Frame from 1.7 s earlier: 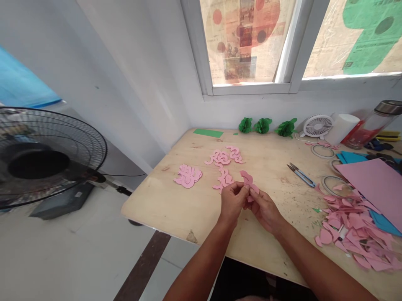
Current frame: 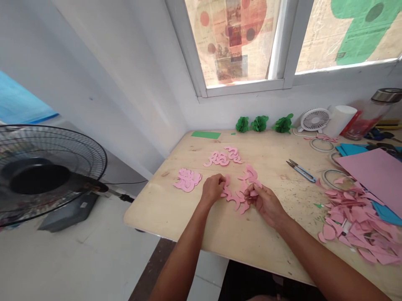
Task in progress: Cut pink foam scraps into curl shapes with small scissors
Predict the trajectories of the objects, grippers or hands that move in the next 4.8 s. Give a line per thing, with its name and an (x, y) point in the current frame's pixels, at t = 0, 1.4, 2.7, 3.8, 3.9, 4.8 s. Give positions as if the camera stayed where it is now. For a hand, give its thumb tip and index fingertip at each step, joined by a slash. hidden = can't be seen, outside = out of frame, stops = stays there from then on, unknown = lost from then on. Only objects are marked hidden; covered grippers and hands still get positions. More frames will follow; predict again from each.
stack of pink foam curls: (253, 180) (254, 180) (255, 180) (262, 176) (263, 176) (250, 182)
left hand: (222, 184)/(226, 184) (252, 181)/(252, 177) (245, 209)/(243, 202) (243, 202)/(245, 203) (243, 202)/(244, 203) (248, 180)/(243, 183)
right hand: (255, 185)/(250, 191) (255, 185)/(251, 192) (256, 185)/(250, 189) (263, 180)/(259, 183) (263, 180)/(258, 183) (253, 188)/(248, 192)

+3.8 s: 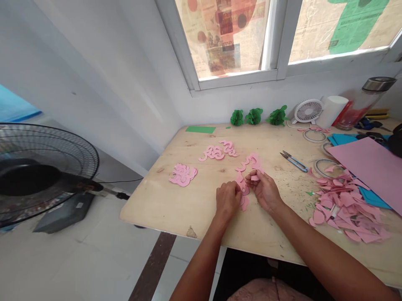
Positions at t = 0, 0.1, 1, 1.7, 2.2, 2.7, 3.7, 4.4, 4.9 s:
stack of pink foam curls: (256, 167) (256, 167) (243, 173) (242, 174) (242, 172) (254, 166) stops
pink foam curl: (244, 203) (244, 203) (244, 203) (244, 203) (244, 203) (244, 203) (244, 203) (248, 212) (247, 216)
left hand: (237, 193)/(240, 194) (237, 194)/(238, 195) (241, 171)/(237, 175) (243, 171)/(237, 176) (240, 172)/(237, 175) (241, 196)/(241, 195) (250, 237)/(254, 220) (241, 198)/(246, 198) (236, 203)/(239, 205)
right hand: (257, 171)/(252, 174) (257, 171)/(252, 174) (246, 179)/(241, 183) (246, 179)/(240, 184) (244, 181)/(241, 184) (253, 173)/(250, 174) stops

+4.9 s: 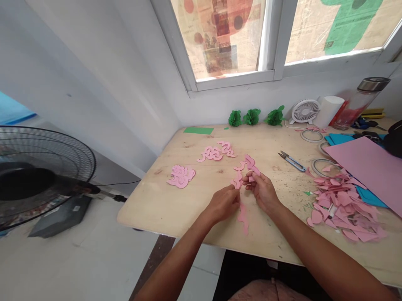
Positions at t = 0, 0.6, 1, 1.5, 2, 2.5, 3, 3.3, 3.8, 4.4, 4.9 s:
stack of pink foam curls: (252, 166) (251, 166) (252, 166) (254, 166) (251, 166) (241, 173) (240, 174) (240, 174) (242, 170) (253, 164) (253, 164)
pink foam curl: (235, 186) (235, 186) (242, 196) (245, 200) (242, 189) hidden hidden hidden hidden hidden hidden
left hand: (234, 204)/(237, 206) (224, 189)/(224, 190) (238, 190)/(238, 189) (244, 191)/(242, 193) (242, 189)/(237, 190) (241, 171)/(238, 171) (242, 172)/(237, 173) (241, 171)/(235, 172) (238, 170)/(235, 168) (239, 188)/(236, 183) (238, 179)/(235, 177)
right hand: (252, 173)/(248, 175) (251, 173)/(248, 175) (252, 173)/(248, 175) (253, 172)/(251, 174) (251, 173)/(248, 176) (244, 179)/(239, 182) (243, 181)/(239, 185) (245, 179)/(238, 183) (247, 177)/(243, 181) (255, 171)/(252, 173) (254, 171)/(251, 174)

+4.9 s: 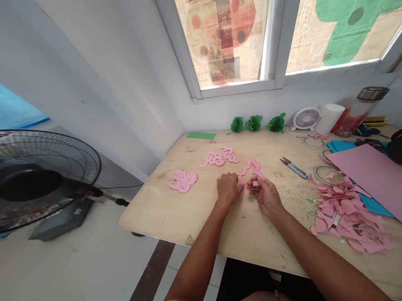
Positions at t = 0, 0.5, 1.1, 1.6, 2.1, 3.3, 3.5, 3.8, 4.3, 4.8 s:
stack of pink foam curls: (255, 170) (255, 169) (250, 174) (245, 175) (255, 170) (255, 170) (256, 169) (256, 173) (253, 172) (251, 175)
pink foam curl: hidden hidden hidden hidden (244, 192) (247, 175) (245, 169) hidden hidden hidden
left hand: (239, 184)/(237, 182) (239, 180)/(237, 183) (246, 172)/(242, 178) (248, 172)/(240, 177) (244, 177)/(242, 175) (246, 181)/(243, 186) (245, 178)/(240, 181) (254, 182)/(249, 184) (252, 181)/(250, 180) (250, 177)/(247, 180)
right hand: (256, 177)/(253, 179) (255, 177)/(252, 179) (252, 179)/(247, 181) (252, 179)/(245, 185) (255, 177)/(252, 179) (256, 177)/(252, 178) (256, 177)/(252, 179) (253, 180)/(252, 182) stops

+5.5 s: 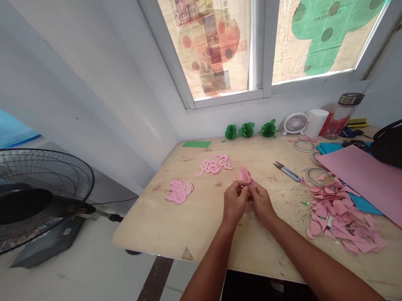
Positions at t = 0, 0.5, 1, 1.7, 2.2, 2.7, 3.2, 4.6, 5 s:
stack of pink foam curls: (245, 177) (244, 180) (242, 183) (240, 183) (239, 181) (246, 178) (259, 174) (256, 174) (255, 175)
pink foam curl: hidden hidden hidden hidden hidden hidden (240, 172) (234, 179) (236, 180)
left hand: (249, 187)/(250, 186) (247, 188)/(244, 186) (241, 186)/(239, 187) (240, 185)/(236, 187) (238, 185)/(237, 187) (239, 182)/(239, 182) (234, 180)/(235, 178) (226, 177)/(228, 176) (229, 178)/(230, 175)
right hand: (247, 185)/(245, 189) (246, 185)/(242, 190) (245, 185)/(239, 190) (241, 190)/(238, 195) (242, 190)/(238, 192) (245, 186)/(243, 188) (255, 180)/(252, 180) (251, 182)/(249, 183) (250, 182)/(249, 183)

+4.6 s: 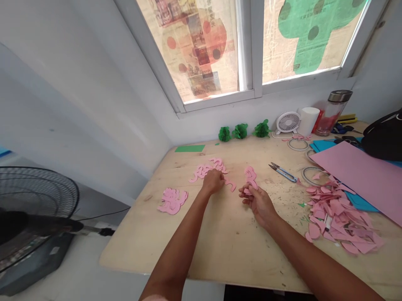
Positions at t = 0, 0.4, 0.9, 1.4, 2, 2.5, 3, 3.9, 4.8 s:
stack of pink foam curls: (251, 178) (251, 179) (251, 178) (242, 188) (240, 196) (239, 197) (238, 195) (245, 182) (248, 180)
pink foam curl: hidden hidden hidden (216, 165) (216, 165) (216, 165) (216, 165) (219, 166) (230, 192)
left hand: (221, 182)/(223, 181) (224, 183)/(226, 180) (223, 184)/(223, 184) (234, 187)/(238, 187) (236, 185)/(238, 185) (237, 186)/(237, 185) (235, 184)/(235, 183) (219, 175)/(222, 174) (227, 189)/(228, 191)
right hand: (247, 187)/(245, 188) (246, 188)/(245, 189) (247, 187)/(245, 188) (241, 193)/(238, 194) (237, 197)/(234, 201) (236, 200)/(233, 200) (241, 198)/(232, 198) (246, 188)/(242, 189) (249, 185)/(244, 188)

